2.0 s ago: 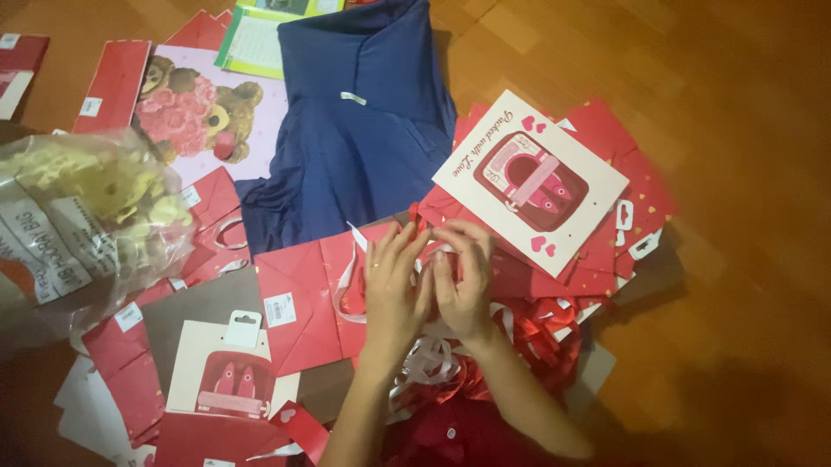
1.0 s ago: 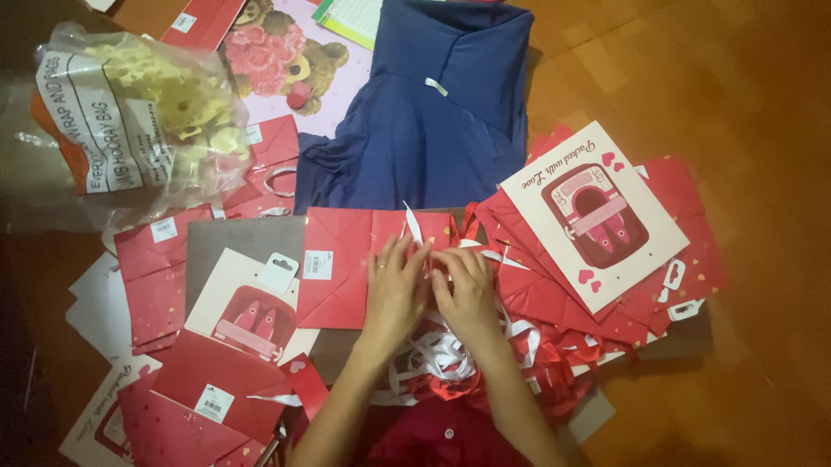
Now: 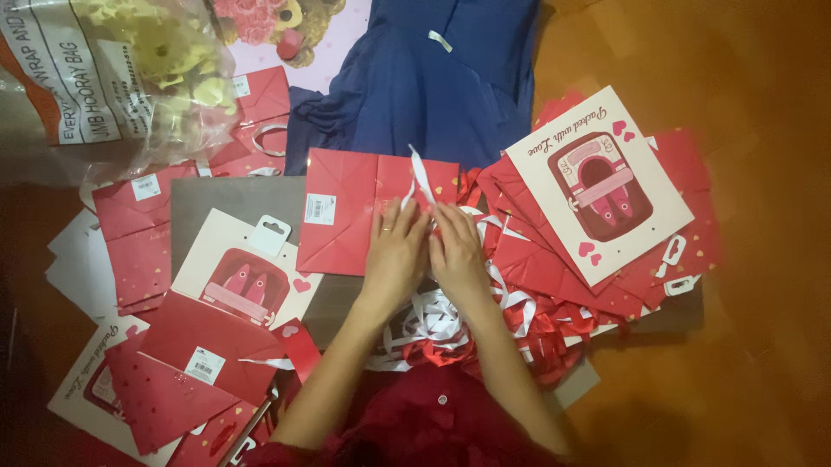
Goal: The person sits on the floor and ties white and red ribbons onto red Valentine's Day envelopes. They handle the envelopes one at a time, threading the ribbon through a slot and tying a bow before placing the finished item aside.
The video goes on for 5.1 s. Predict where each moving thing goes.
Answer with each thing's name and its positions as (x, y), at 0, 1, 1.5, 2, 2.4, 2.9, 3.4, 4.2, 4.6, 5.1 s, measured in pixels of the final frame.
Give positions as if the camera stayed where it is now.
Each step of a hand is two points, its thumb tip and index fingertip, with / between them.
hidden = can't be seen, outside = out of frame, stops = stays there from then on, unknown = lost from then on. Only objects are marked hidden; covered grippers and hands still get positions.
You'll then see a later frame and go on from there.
red paper gift bag with gold hearts: (373, 214) (376, 213) (377, 211) (376, 210) (378, 209) (375, 214) (374, 214) (370, 211) (368, 214) (347, 203)
white ribbon: (421, 174) (467, 181) stops
left hand: (423, 242)/(423, 210) (435, 257)/(437, 246) (440, 239)/(434, 208) (445, 238)/(432, 227) (439, 228)/(430, 227) (435, 217)/(437, 220) (421, 202)/(428, 180) (433, 245)/(430, 231) (435, 247)/(426, 235) (416, 229)/(409, 204)
right hand: (434, 236)/(437, 205) (444, 230)/(440, 214) (445, 233)/(444, 206) (451, 231)/(448, 205) (449, 231)/(448, 206) (429, 238)/(442, 203) (431, 245)/(441, 204) (439, 247)/(436, 213) (434, 250)/(431, 215) (429, 239)/(448, 200)

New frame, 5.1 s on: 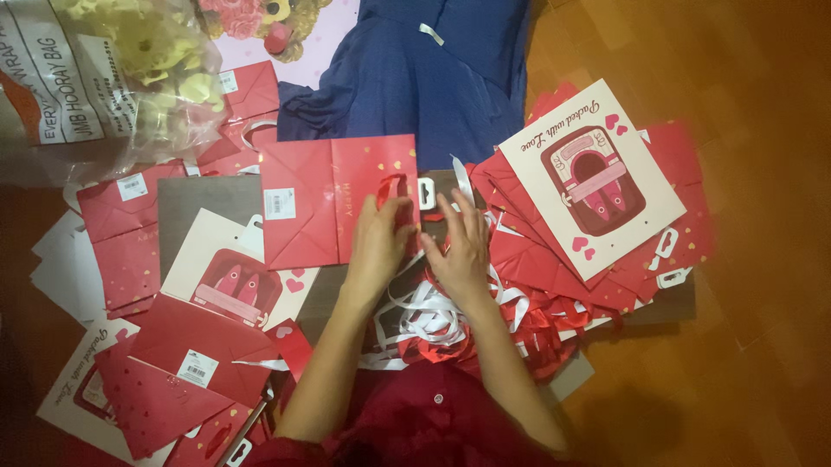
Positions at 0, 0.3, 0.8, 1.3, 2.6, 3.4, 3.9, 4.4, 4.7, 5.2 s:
red paper gift bag with gold hearts: (339, 201) (339, 201) (351, 205) stops
left hand: (409, 226)/(402, 201) (408, 216)/(405, 209) (416, 212)/(415, 210) (420, 215)/(420, 211) (421, 221)/(422, 219) (420, 220)/(420, 212) (417, 219)/(416, 215) stops
right hand: (423, 236)/(442, 197) (430, 232)/(437, 205) (439, 225)/(444, 199) (433, 227)/(433, 214) (432, 226)/(437, 221) stops

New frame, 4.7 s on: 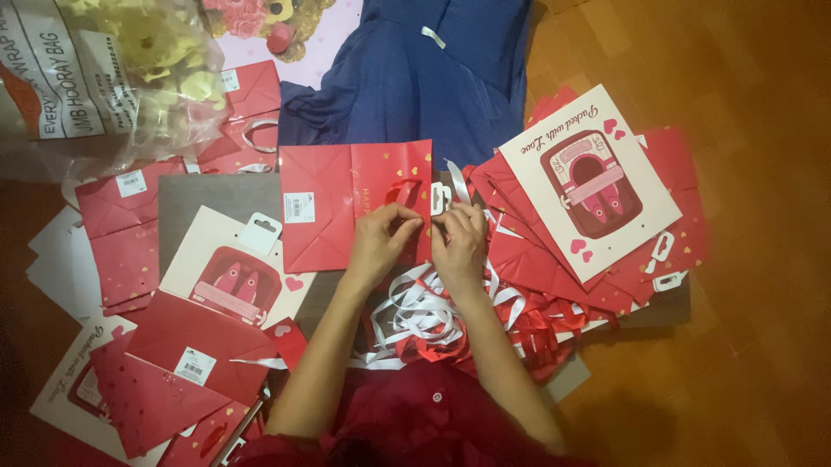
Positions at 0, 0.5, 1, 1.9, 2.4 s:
left hand: (418, 221)/(416, 219) (412, 220)/(410, 218) (410, 218)/(411, 216) (416, 203)/(419, 189) (415, 200)/(413, 194)
right hand: (433, 226)/(436, 223) (427, 228)/(430, 222) (430, 224)/(435, 224) (430, 229)/(435, 224) (445, 223)/(446, 203)

